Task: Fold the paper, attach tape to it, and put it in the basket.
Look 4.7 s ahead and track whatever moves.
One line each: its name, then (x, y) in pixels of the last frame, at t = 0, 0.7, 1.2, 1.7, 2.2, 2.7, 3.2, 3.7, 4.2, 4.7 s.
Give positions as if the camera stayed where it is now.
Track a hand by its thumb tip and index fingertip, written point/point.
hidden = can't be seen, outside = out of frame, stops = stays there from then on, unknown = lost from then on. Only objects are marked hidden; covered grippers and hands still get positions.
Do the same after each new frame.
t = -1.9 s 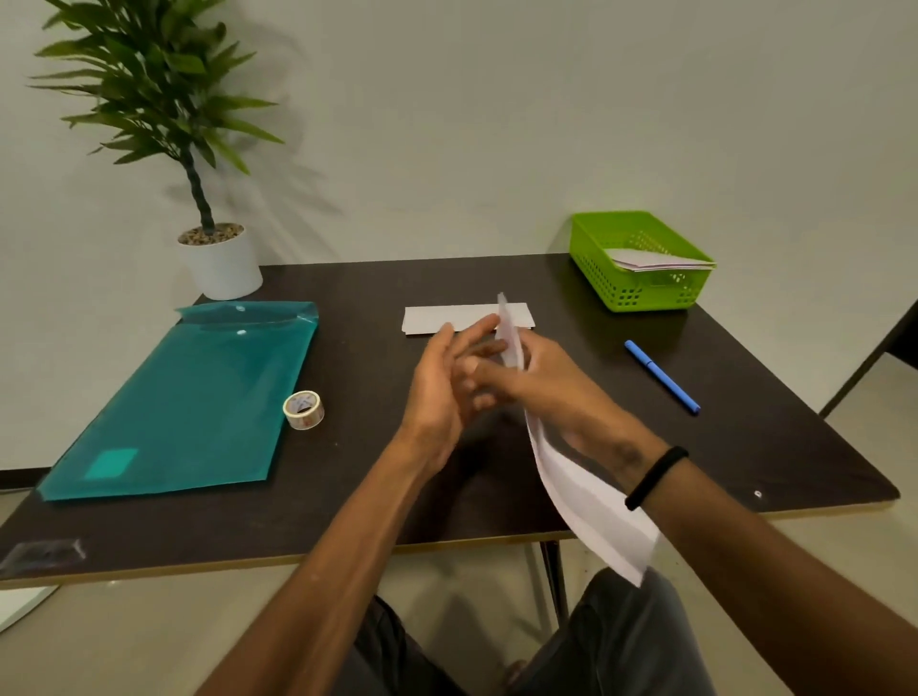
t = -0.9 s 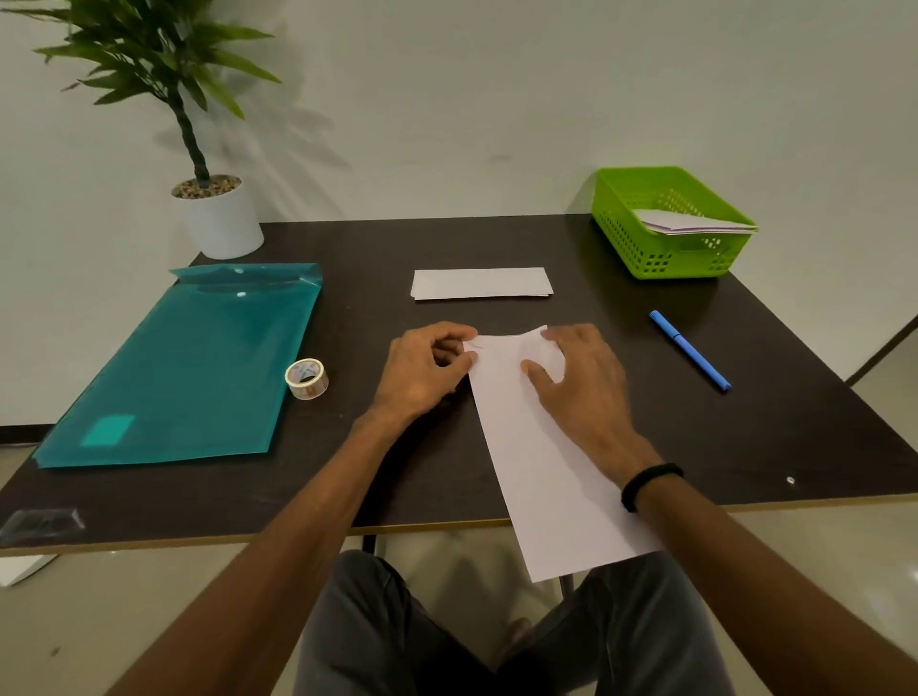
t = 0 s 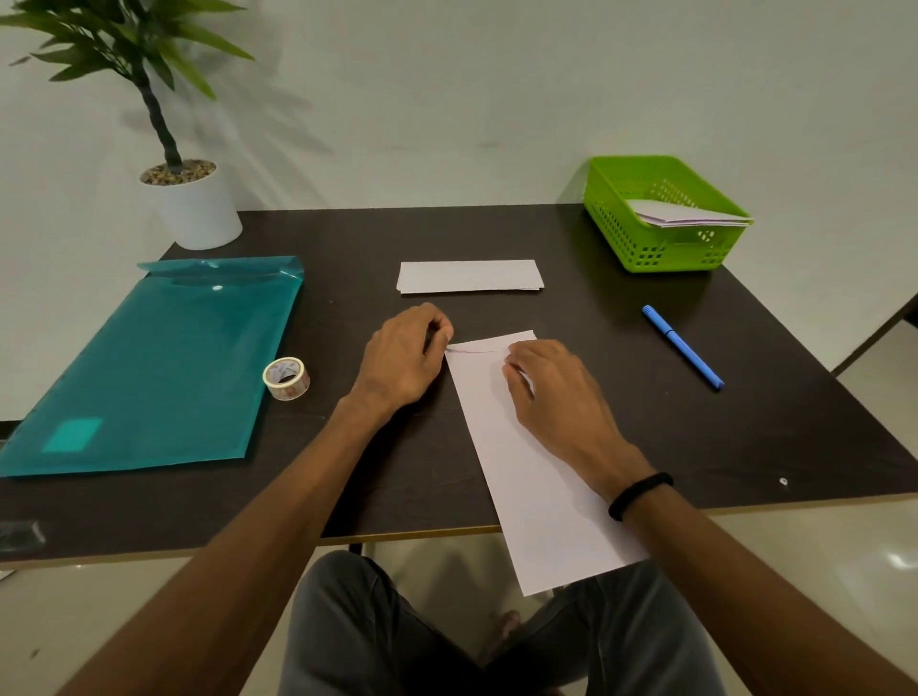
white envelope: (531, 453) (532, 451) (533, 432) (533, 459) (512, 470) (433, 490) (443, 393) (482, 371) (469, 380) (461, 366)
left hand: (446, 330)/(445, 330) (442, 322)/(441, 323) (450, 293)/(456, 281) (505, 285)/(496, 274) (478, 306)/(485, 286) (514, 334)/(522, 303) (513, 469)/(524, 308) (526, 441)/(545, 286) (513, 455)/(550, 316) (463, 431)/(504, 296)
right hand: (510, 366)/(512, 350) (506, 370)/(507, 353) (482, 370)/(483, 307) (495, 359)/(514, 298) (523, 348)/(538, 308) (555, 392)/(547, 383) (568, 380)/(576, 370) (588, 367)/(574, 351) (579, 372)/(570, 336) (555, 368)/(562, 340)

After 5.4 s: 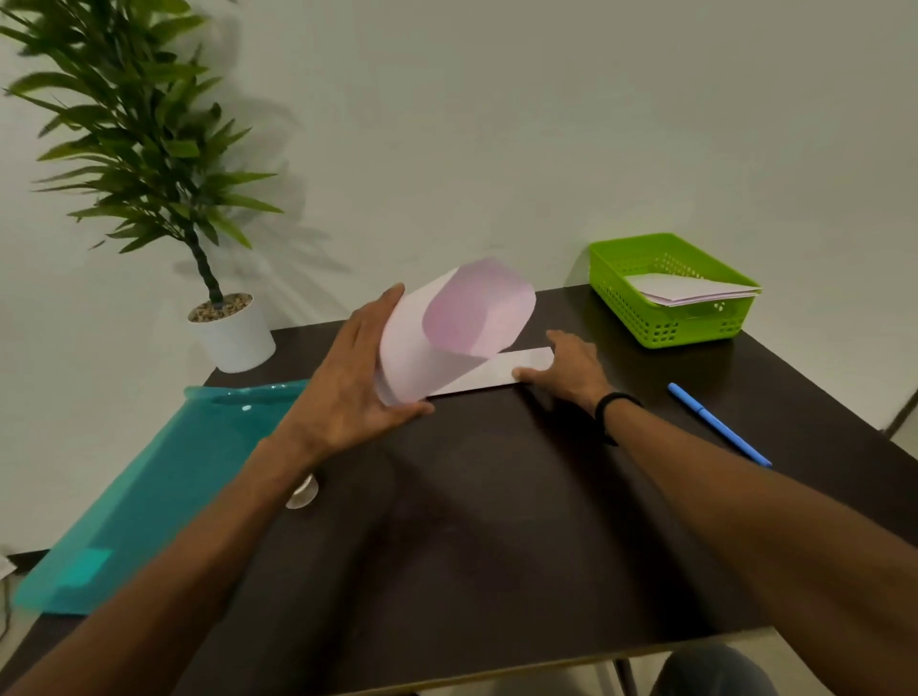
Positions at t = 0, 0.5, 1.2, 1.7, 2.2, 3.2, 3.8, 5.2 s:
white envelope: (430, 337) (417, 350) (387, 325) (394, 329) (419, 345) (511, 380) (505, 393) (522, 482)
folded white paper: (480, 375) (486, 363) (581, 340) (560, 355) (549, 369) hidden hidden hidden
left hand: (432, 412)/(395, 294) (422, 408)/(385, 309) (393, 373)/(392, 277) (401, 378)/(413, 280) (419, 396)/(437, 298) (520, 432)/(518, 327) (544, 443)/(535, 339) (482, 387)/(459, 351)
right hand: (513, 372)/(549, 342) (542, 375)/(550, 344) (631, 382)/(635, 371) (615, 391)/(614, 378) (602, 389)/(628, 371) (626, 364)/(612, 372) (605, 374)/(596, 375) (523, 381)/(525, 353)

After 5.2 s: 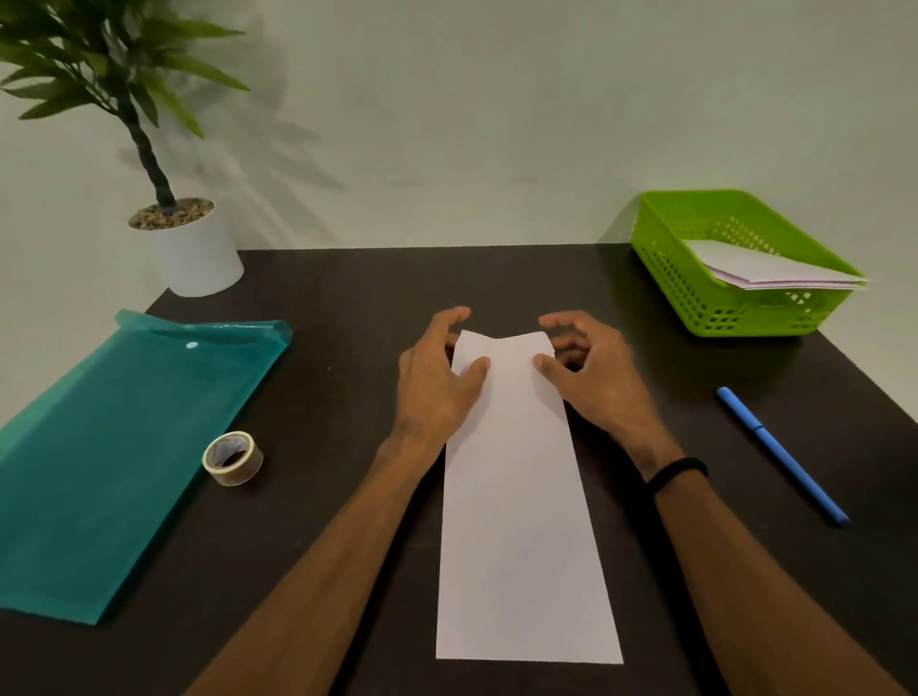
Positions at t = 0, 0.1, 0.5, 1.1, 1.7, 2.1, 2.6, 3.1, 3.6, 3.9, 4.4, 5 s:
white envelope: (516, 481) (510, 483) (504, 495) (509, 511) (516, 508) (517, 504) (513, 514) (513, 513) (507, 518) (504, 563) (504, 628) (654, 633)
left hand: (484, 359)/(461, 309) (478, 361)/(456, 307) (474, 363)/(468, 326) (484, 374)/(490, 366) (494, 383)/(490, 368) (463, 391)/(443, 365) (471, 406)/(472, 389) (459, 400)/(433, 397) (452, 452)/(438, 422) (463, 530)/(448, 476) (431, 526)/(432, 486) (382, 524)/(344, 441)
right hand: (536, 358)/(544, 322) (534, 363)/(538, 322) (548, 360)/(536, 337) (505, 379)/(510, 372) (510, 389)/(505, 373) (533, 391)/(540, 380) (512, 412)/(500, 397) (540, 401)/(541, 395) (548, 435)/(550, 419) (501, 612)/(511, 515) outside/(528, 664) (860, 695)/(829, 649)

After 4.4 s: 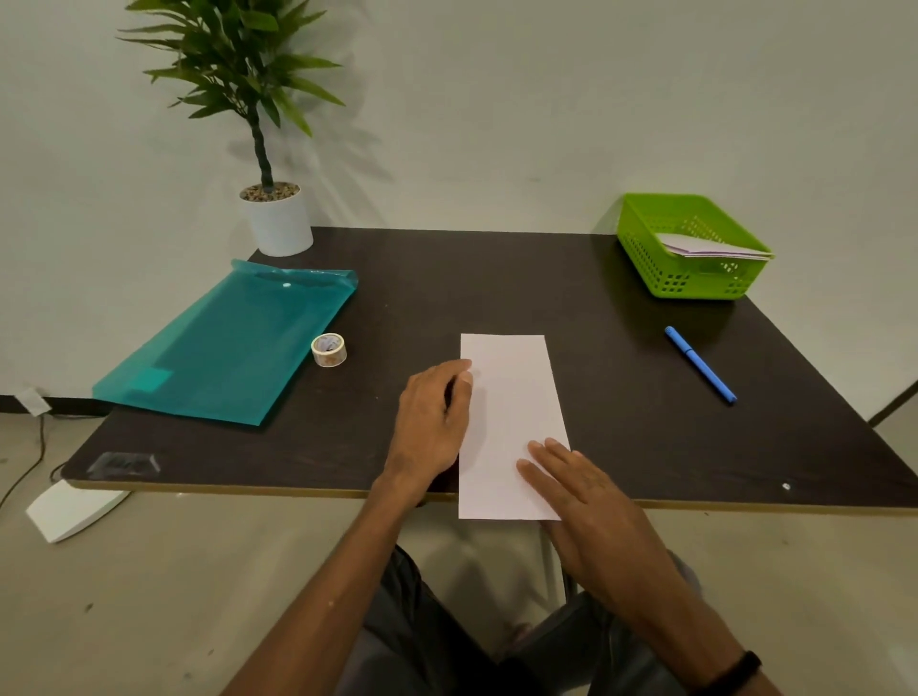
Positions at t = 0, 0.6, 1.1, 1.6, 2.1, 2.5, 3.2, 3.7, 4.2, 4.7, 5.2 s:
white envelope: (511, 420) (576, 326) (525, 351) (514, 371) (508, 387) (511, 383) (505, 368) stops
small roll of patterned tape: (328, 350) (328, 350) (328, 350) (328, 350) (328, 350) (328, 350) (328, 350) (490, 345) (518, 363) stops
left hand: (467, 376)/(465, 363) (446, 350)/(418, 319) (421, 350)/(391, 323) (436, 366)/(414, 334) (483, 391)/(470, 367) (485, 394)/(461, 381) (352, 352)/(317, 323) (501, 365)/(472, 313) (518, 383)/(509, 341) (511, 370)/(510, 342) (513, 372)/(516, 359)
right hand: (533, 524)/(523, 456) (664, 372)/(650, 349) (616, 366)/(624, 343) (584, 386)/(621, 348) (579, 398)/(578, 377) (553, 393)/(586, 372) (531, 393)/(546, 365) (528, 357)/(531, 336) (523, 374)/(533, 342) (527, 371)/(542, 341) (523, 382)/(538, 339)

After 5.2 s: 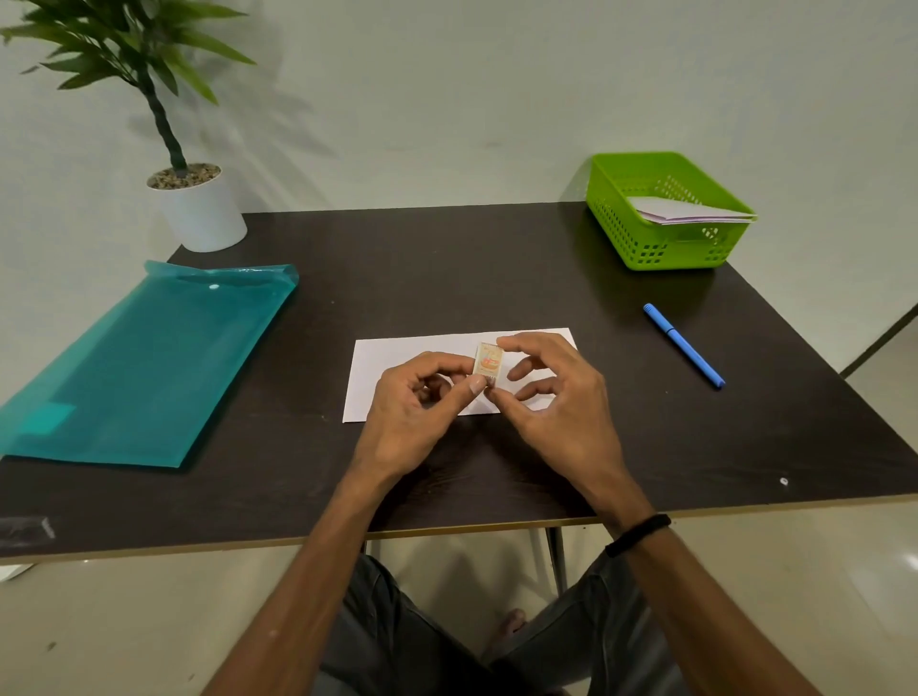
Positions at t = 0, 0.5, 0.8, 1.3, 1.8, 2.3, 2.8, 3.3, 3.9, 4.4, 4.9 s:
left hand: (476, 378)/(479, 362) (476, 378)/(477, 361) (473, 379)/(468, 360) (479, 379)/(470, 356) (478, 381)/(472, 364) (476, 380)/(469, 357) (476, 378)/(471, 355) (477, 380)/(475, 368) (476, 381)/(470, 356) (470, 375)/(469, 359) (473, 380)/(466, 381)

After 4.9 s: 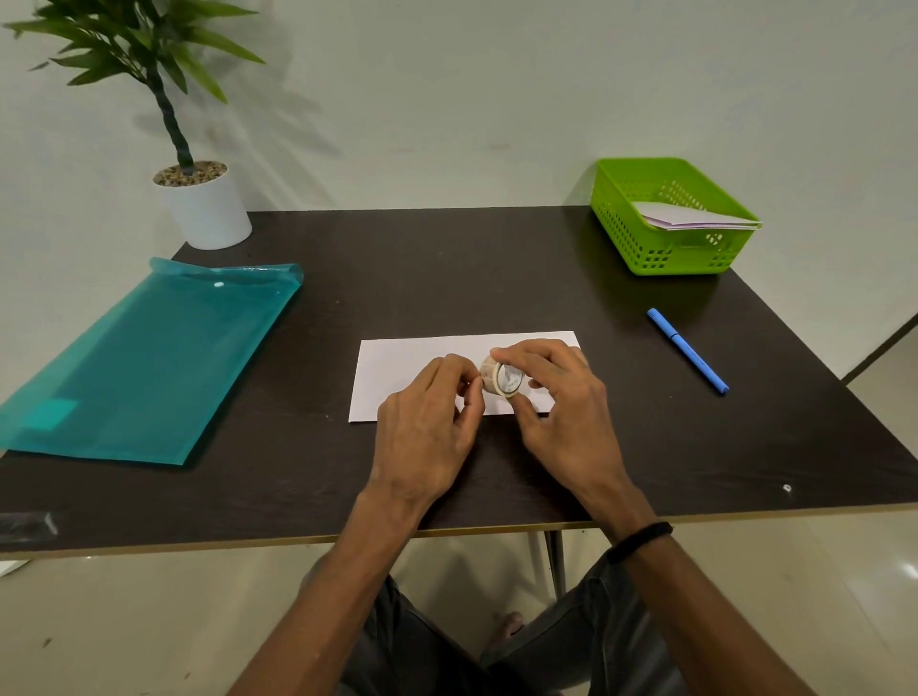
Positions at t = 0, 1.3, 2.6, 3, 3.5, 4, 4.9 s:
small roll of patterned tape: (502, 376) (501, 376) (500, 391) (551, 327) (579, 304) stops
small piece of tape: hidden hidden (469, 364) (450, 356) (450, 357) (474, 368) (565, 328)
left hand: (478, 382)/(472, 383) (477, 377)/(476, 366) (450, 354)/(454, 359) (452, 352)/(440, 357) (457, 363)/(435, 347) (476, 376)/(464, 357) (552, 334)/(530, 311)
right hand: (510, 392)/(498, 351) (495, 400)/(499, 348) (480, 391)/(512, 388) (531, 331)/(561, 323) (549, 308)/(567, 290) (488, 375)/(508, 373) (576, 333)/(573, 329)

